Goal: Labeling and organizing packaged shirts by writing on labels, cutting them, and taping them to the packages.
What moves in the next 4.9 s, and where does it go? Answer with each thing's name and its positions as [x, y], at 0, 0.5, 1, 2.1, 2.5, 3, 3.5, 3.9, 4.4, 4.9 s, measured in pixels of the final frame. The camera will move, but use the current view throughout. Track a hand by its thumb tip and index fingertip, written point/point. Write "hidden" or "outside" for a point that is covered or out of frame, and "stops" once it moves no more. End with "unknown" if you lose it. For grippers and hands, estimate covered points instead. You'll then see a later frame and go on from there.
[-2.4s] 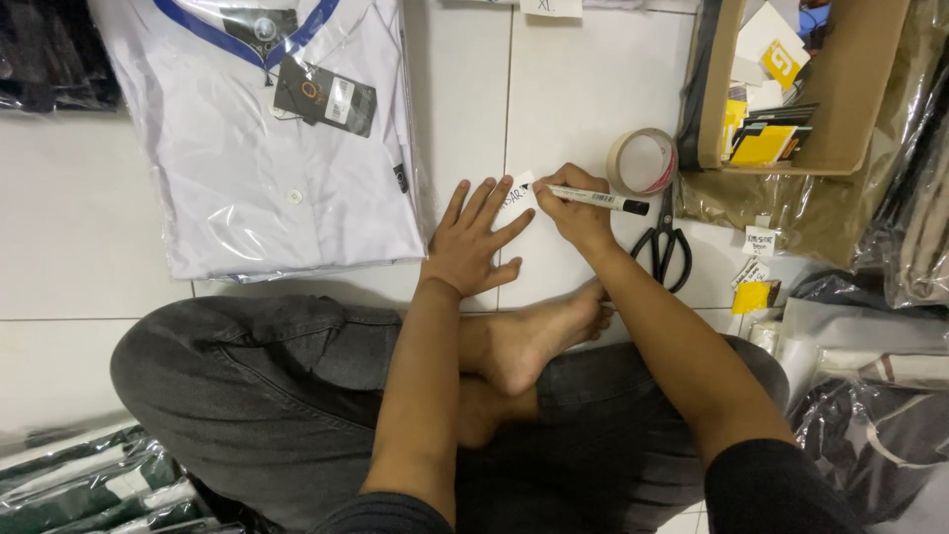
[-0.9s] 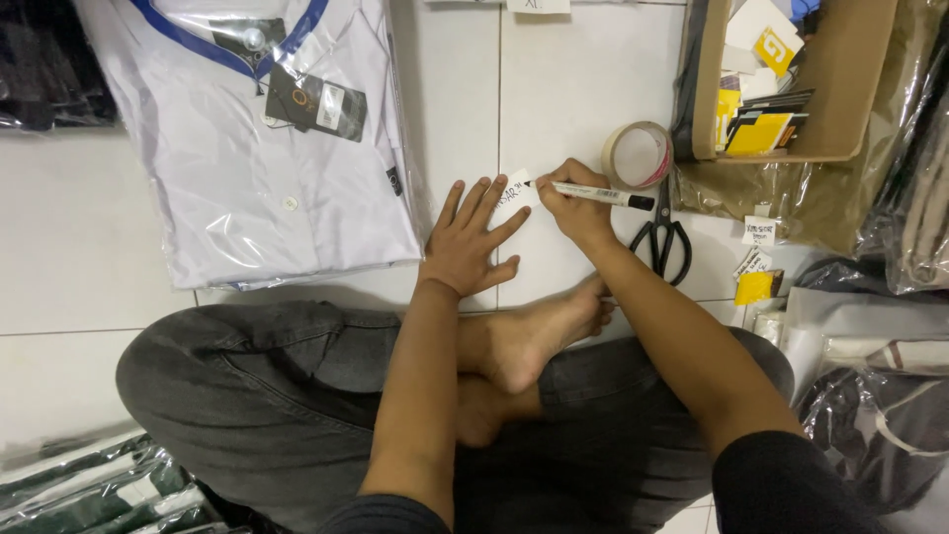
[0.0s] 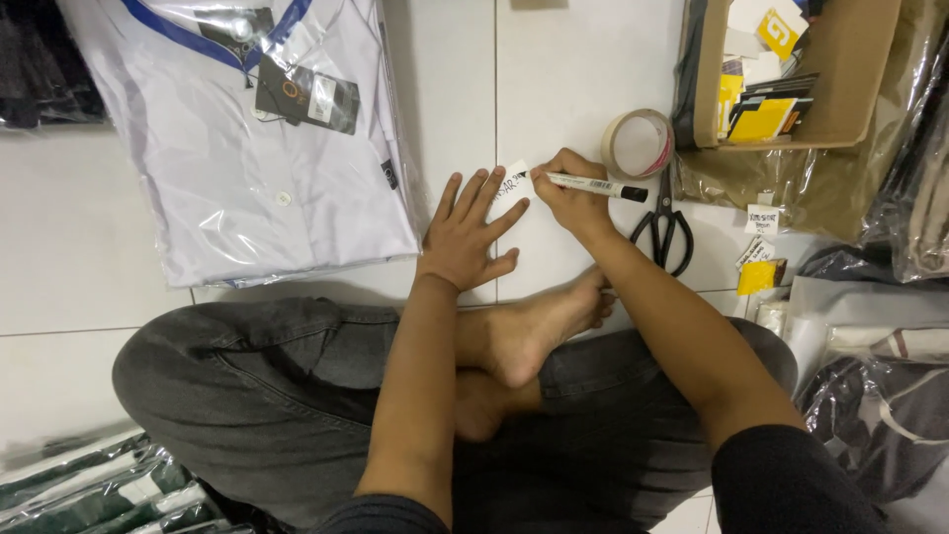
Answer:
white marker pen: [589, 185] [589, 184] [589, 184] [592, 187] [594, 185] [607, 179] [561, 208] [579, 199] [608, 184] [602, 183]
white handwritten paper label: [513, 185] [512, 184] [514, 186] [515, 187] [514, 186] [514, 188] [513, 179] [522, 169] stops
black marker cap: [635, 194] [635, 193] [637, 193] [639, 198] [641, 196] [665, 193] [556, 259] [578, 248] [664, 198] [658, 192]
left hand: [517, 248]/[531, 197] [517, 247]/[531, 198] [518, 249]/[530, 199] [517, 249]/[531, 199] [519, 248]/[531, 198] [516, 250]/[534, 200] [513, 250]/[502, 202] [513, 252]/[521, 197] stops
right hand: [539, 175]/[549, 184] [540, 172]/[550, 183] [540, 172]/[550, 183] [544, 175]/[553, 183] [544, 173]/[554, 180] [562, 165]/[565, 175] [529, 180]/[546, 171] [542, 166]/[558, 160] [564, 169]/[552, 177] [554, 180]/[554, 176]

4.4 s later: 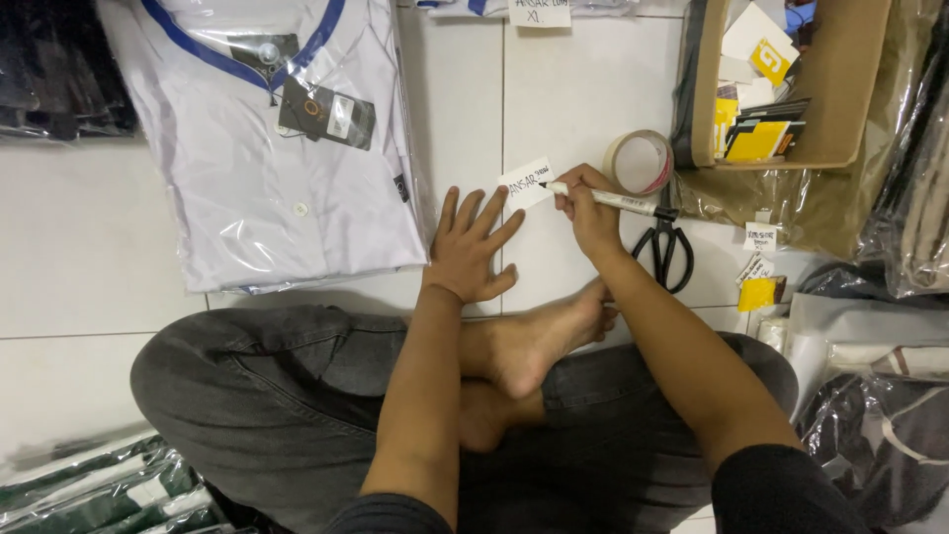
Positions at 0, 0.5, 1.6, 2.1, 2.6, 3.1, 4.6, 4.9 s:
white marker pen: [611, 199] [606, 198] [589, 204] [592, 202] [596, 209] [604, 204] stops
black marker cap: [666, 214] [660, 207] [637, 209] [640, 210] [643, 213] [654, 209] [653, 202] [648, 203]
right hand: [569, 184]/[557, 191] [558, 195]/[559, 191] [540, 199]/[549, 205] [544, 197]/[551, 200] [547, 207]/[554, 209] [556, 201]/[559, 204] [553, 196]/[561, 199] [552, 193]/[560, 199]

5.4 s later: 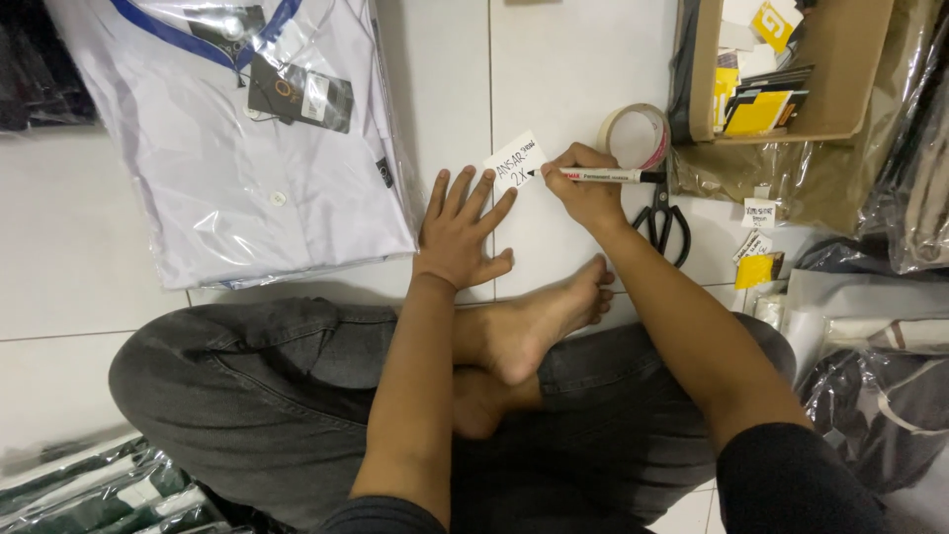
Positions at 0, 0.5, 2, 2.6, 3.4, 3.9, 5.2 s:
white marker pen: [601, 175] [598, 177] [642, 206] [668, 249] [673, 262] [597, 175] [579, 171]
white handwritten paper label: [516, 162] [517, 161] [507, 153] [507, 153] [537, 152] [535, 193] [522, 182]
black marker cap: [652, 177] [647, 180] [605, 234] [516, 267] [490, 162] hidden hidden
left hand: [509, 245]/[518, 189] [510, 245]/[519, 186] [509, 231]/[499, 192] [512, 243]/[523, 267] [535, 182]/[517, 148] [524, 210]/[520, 168] [523, 202]/[507, 167]
right hand: [550, 172]/[557, 178] [544, 172]/[557, 179] [625, 214]/[654, 168] [658, 225]/[663, 200] [633, 243]/[634, 216] [547, 175]/[551, 166] [535, 173]/[540, 182]

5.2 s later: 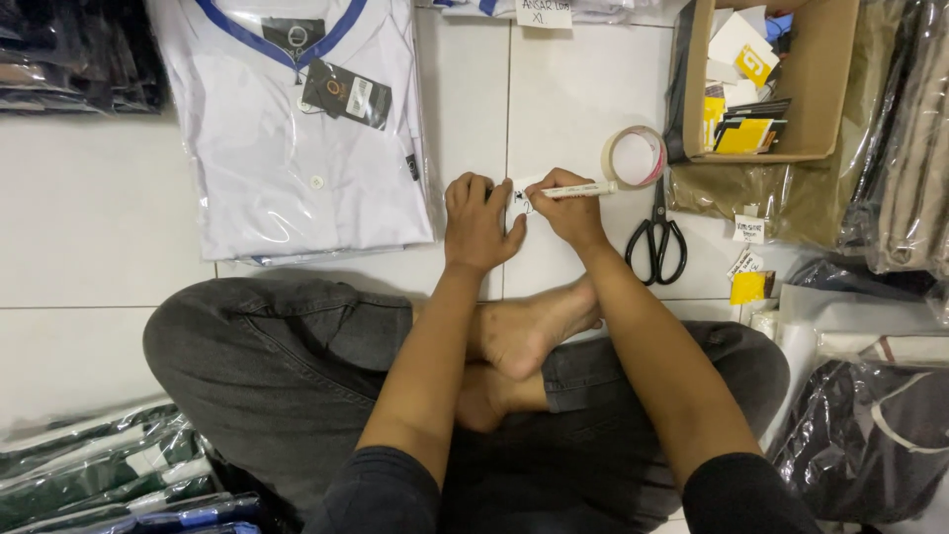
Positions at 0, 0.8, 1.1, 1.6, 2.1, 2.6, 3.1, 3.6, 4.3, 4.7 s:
white marker pen: [572, 191] [566, 194] [576, 189] [580, 190] [579, 192] [578, 190] [644, 187] [687, 283] [622, 282] [616, 289]
white handwritten paper label: [522, 197] [520, 197] [524, 196] [524, 196] [526, 196] [527, 197] [536, 199] [571, 214] stops
black marker cap: hidden hidden hidden hidden hidden hidden hidden [494, 217] [550, 269] [527, 265]
left hand: [522, 216]/[510, 186] [522, 216]/[510, 185] [521, 216]/[510, 185] [522, 216]/[511, 184] [522, 216]/[511, 184] [522, 216]/[511, 184] [522, 219]/[510, 188] [504, 214]/[504, 202] [548, 271]/[543, 256] [548, 283]/[551, 272]
right hand: [534, 191]/[538, 199] [532, 197]/[535, 201] [537, 193]/[540, 195] [541, 196]/[544, 200] [541, 194]/[547, 202] [541, 191]/[544, 194] [602, 168]/[603, 174] [678, 234]/[647, 234] [586, 267]/[584, 283] [576, 285]/[573, 294]

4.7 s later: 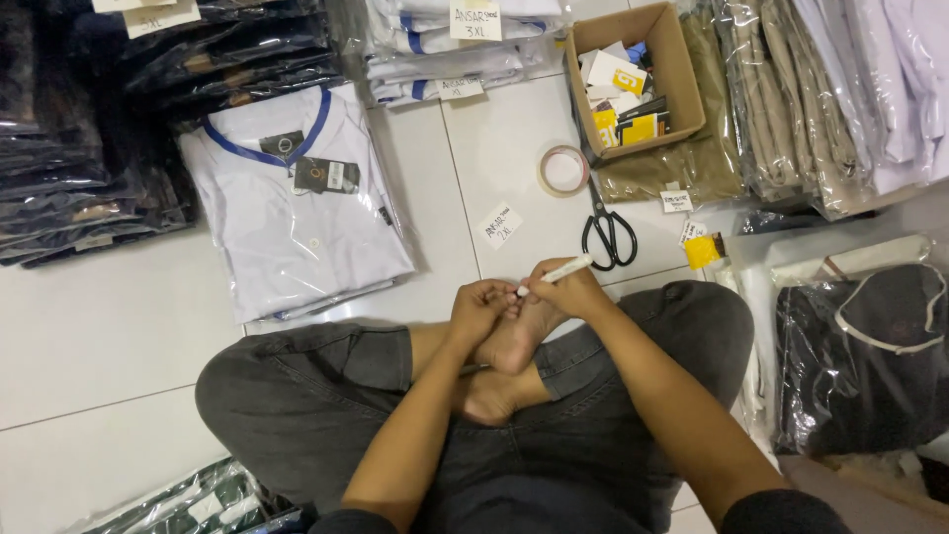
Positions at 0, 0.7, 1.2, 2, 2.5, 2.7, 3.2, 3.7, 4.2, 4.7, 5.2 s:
white marker pen: [556, 274] [498, 283] [500, 306] stops
roll of masking tape: [562, 171] [562, 171] [513, 229] [503, 261] [506, 255] [500, 256] [484, 256] [502, 265] [528, 288] [516, 279] [495, 283]
black marker cap: [488, 284] [460, 291] [465, 320] stops
left hand: [515, 299]/[515, 289] [476, 295]/[471, 289] [470, 256]/[461, 241] [493, 269]/[479, 246] [492, 263]/[480, 257] [490, 259]/[466, 237] [448, 247]/[500, 252] [489, 257]/[490, 232] [517, 291]/[528, 281] [485, 263]/[490, 265] [451, 253]/[452, 259]
right hand: [530, 286]/[530, 295] [560, 235]/[582, 193] [535, 246]/[526, 250] [510, 290]/[513, 282] [508, 283]/[515, 274] [504, 284]/[514, 275] [513, 271]/[507, 247] [506, 282]/[499, 260] [538, 242]/[511, 252] [518, 281]/[514, 253] [493, 286]/[506, 303]

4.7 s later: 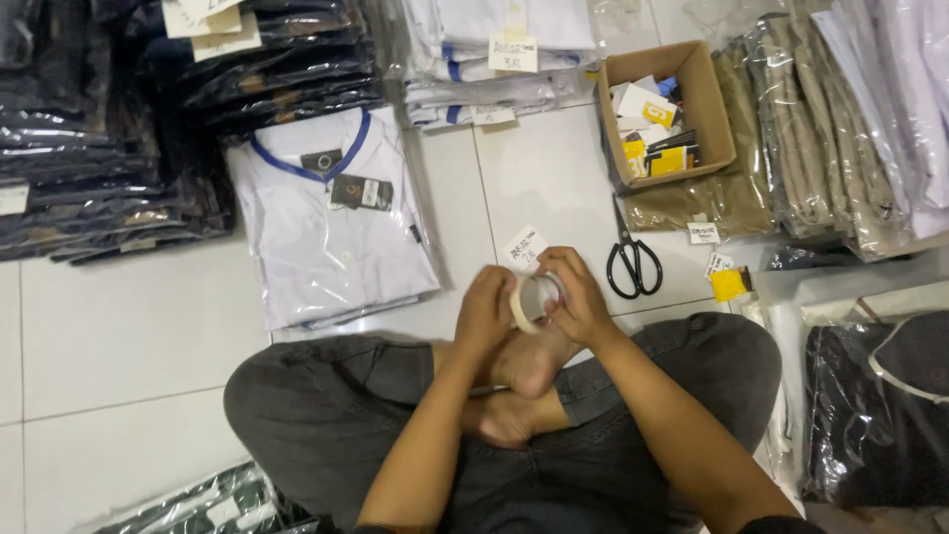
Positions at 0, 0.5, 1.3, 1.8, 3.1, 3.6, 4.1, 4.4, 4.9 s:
white handwritten paper label: [525, 249] [525, 249] [525, 249] [525, 249] [525, 249] [525, 249] [525, 249] [517, 248] [505, 255]
roll of masking tape: [538, 301] [517, 305] [526, 320] [525, 327] [522, 314] [527, 296] stops
black scissors: [629, 251] [629, 251] [615, 255] [616, 295] [617, 287] [609, 260] [632, 275] stops
left hand: [509, 285]/[513, 287] [475, 273]/[476, 280] [518, 291]/[513, 291] [516, 296]/[507, 292] [535, 320]/[509, 288] [493, 285]/[491, 270] [506, 283]/[514, 268] [514, 263]/[489, 241] [495, 265]/[487, 253]
right hand: [541, 304]/[537, 276] [516, 307]/[527, 324] [620, 276]/[639, 252] [634, 356]/[601, 273] [625, 321]/[611, 274] [605, 264]/[605, 245] [539, 272]/[536, 266] [546, 264]/[549, 257] [547, 259]/[552, 252]

